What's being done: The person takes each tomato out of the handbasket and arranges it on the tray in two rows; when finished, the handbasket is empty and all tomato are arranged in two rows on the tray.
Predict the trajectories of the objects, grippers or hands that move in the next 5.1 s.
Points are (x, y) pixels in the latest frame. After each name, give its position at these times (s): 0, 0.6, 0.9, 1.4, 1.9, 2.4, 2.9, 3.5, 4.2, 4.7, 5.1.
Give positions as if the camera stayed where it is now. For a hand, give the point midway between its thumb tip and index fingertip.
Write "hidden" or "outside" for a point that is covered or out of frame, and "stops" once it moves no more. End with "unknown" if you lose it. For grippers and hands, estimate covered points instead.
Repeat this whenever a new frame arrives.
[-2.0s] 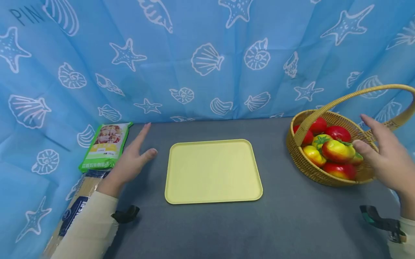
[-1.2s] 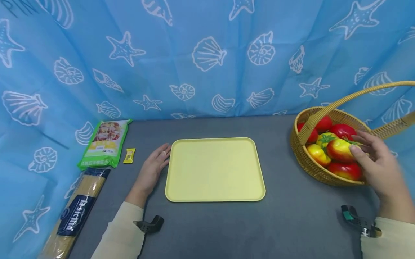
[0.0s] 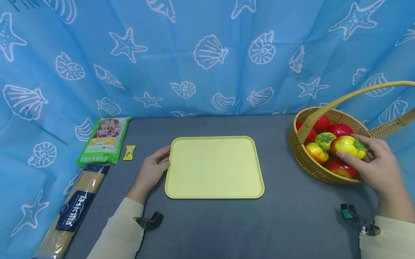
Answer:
yellow-red tomato: (348, 147) (350, 142) (341, 142) (289, 152) (245, 159) (220, 154) (203, 147) (187, 146) stops
right hand: (351, 145) (352, 138) (341, 140) (289, 153) (244, 161) (218, 155) (202, 148) (187, 146) (182, 143) (185, 142) (186, 137)

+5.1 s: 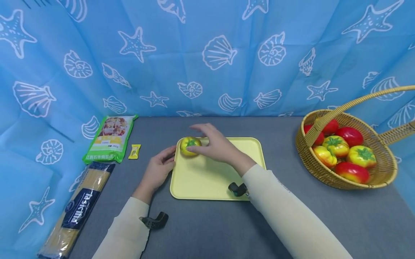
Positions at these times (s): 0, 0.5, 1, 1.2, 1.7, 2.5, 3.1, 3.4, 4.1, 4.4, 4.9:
right hand: (193, 137) (212, 135) (245, 136) (260, 134) (302, 132) (370, 128) (369, 126) (353, 130) (332, 141) (326, 145) (331, 143)

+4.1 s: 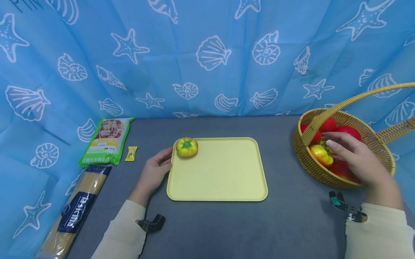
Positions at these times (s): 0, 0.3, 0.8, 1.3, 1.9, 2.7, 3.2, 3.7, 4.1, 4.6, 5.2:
yellow-red tomato: (321, 155) (320, 153) (322, 149) (324, 147) (334, 142) (363, 133) (316, 138) (273, 147) (250, 150) (231, 142) (213, 144)
right hand: (328, 140) (322, 143) (328, 141) (325, 140) (335, 135) (366, 127) (315, 138) (271, 146) (248, 150) (228, 142) (211, 144)

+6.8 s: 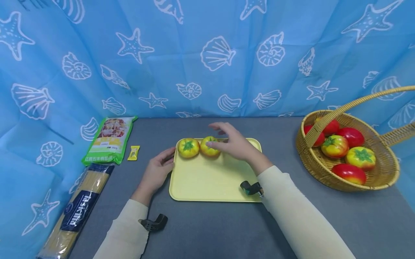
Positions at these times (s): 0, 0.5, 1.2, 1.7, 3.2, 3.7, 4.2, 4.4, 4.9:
right hand: (212, 135) (238, 120) (279, 135) (319, 138) (374, 126) (348, 132) (337, 142) (333, 144) (339, 142)

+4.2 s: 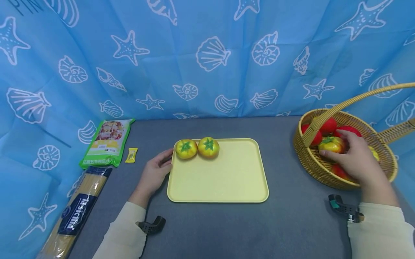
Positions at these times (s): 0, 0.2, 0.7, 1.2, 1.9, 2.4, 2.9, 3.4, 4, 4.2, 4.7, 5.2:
yellow-red tomato: (332, 146) (331, 147) (335, 145) (344, 138) (373, 130) (390, 126) (364, 129) (311, 135) (264, 148) (254, 152) (238, 145) (232, 143)
right hand: (335, 140) (331, 142) (336, 140) (347, 133) (381, 124) (398, 119) (369, 123) (315, 134) (266, 147) (256, 151) (240, 145) (234, 143)

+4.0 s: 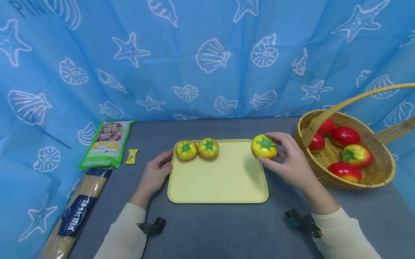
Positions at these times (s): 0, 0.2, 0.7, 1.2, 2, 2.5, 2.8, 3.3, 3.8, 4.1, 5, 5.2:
yellow-red tomato: (264, 147) (254, 151) (238, 145) (232, 143) (229, 145) stops
right hand: (266, 147) (256, 151) (240, 145) (233, 143) (231, 144) (234, 142) (234, 144) (233, 143) (244, 132) (256, 129) (316, 129) (336, 127)

